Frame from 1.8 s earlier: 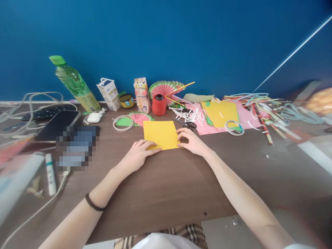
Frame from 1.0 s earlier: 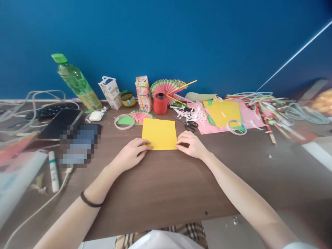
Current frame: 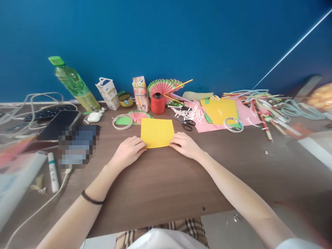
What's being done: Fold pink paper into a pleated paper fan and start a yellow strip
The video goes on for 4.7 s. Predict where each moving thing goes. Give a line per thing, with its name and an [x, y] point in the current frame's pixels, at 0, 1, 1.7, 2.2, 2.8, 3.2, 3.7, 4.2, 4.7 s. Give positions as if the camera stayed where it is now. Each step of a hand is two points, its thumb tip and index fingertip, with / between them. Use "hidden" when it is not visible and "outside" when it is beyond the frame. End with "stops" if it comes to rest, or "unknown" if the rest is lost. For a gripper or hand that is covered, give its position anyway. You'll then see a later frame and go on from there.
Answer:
left hand: [145, 148]/[144, 149] [146, 145]/[145, 148] [145, 145]/[144, 148] [144, 146]/[143, 148] [141, 146]/[144, 143] [144, 148]/[151, 149] [151, 146]/[149, 148] [147, 143]/[149, 145] [147, 146]/[153, 146]

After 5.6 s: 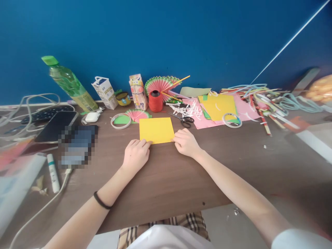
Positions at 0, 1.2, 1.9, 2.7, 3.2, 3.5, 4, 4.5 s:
left hand: [144, 146]/[150, 145] [144, 141]/[146, 143] [147, 147]/[150, 148] [143, 143]/[145, 146] [143, 141]/[143, 143] stops
right hand: [176, 139]/[173, 144] [168, 138]/[172, 140] [169, 143]/[158, 143] [169, 141]/[170, 141] [169, 139]/[173, 141] stops

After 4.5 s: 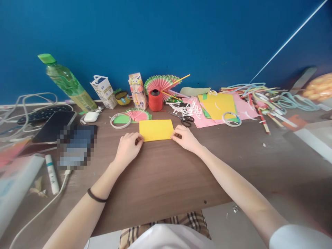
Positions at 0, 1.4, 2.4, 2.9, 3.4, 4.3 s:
left hand: [141, 141]/[142, 143] [142, 140]/[141, 143] [144, 142]/[142, 144] [143, 141]/[142, 143] [148, 146]/[156, 145] [152, 144]/[152, 145]
right hand: [171, 137]/[173, 139] [172, 137]/[175, 139] [171, 138]/[174, 139] [171, 136]/[175, 137] [170, 136]/[167, 138] [166, 139]/[166, 140]

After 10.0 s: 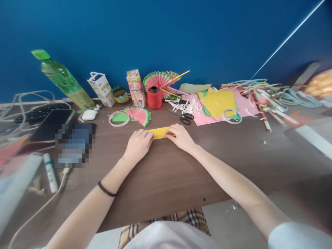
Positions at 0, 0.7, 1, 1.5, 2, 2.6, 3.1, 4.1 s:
left hand: [152, 138]/[151, 140] [151, 138]/[150, 141] [150, 137]/[150, 140] [149, 136]/[151, 138] [149, 136]/[150, 138] [157, 144]/[154, 135] [158, 146]/[153, 135] [151, 145]/[151, 135]
right hand: [165, 136]/[167, 137] [166, 135]/[169, 137] [166, 134]/[170, 137] [165, 132]/[170, 135] [168, 135]/[172, 135] [168, 130]/[169, 132] [161, 144]/[154, 136] [176, 135]/[168, 128]

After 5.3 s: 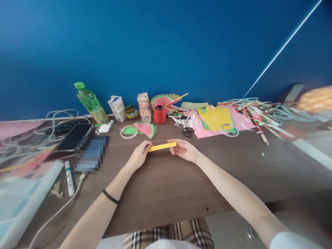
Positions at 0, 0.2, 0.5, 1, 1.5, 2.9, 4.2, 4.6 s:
green paper strip: [131, 130] [131, 130] [131, 130] [131, 130] [131, 130] [131, 130] [136, 123] [144, 122]
left hand: [149, 146]/[151, 148] [151, 146]/[153, 150] [152, 147]/[153, 151] [151, 146]/[153, 147] [149, 149]/[150, 151] [148, 151]/[152, 150] [133, 123]/[131, 125] [136, 113]/[138, 116]
right hand: [175, 142]/[168, 142] [175, 143]/[170, 144] [174, 143]/[172, 145] [172, 144]/[168, 142] [177, 146]/[170, 145] [151, 131]/[148, 129] [152, 127]/[151, 126] [149, 123]/[149, 124]

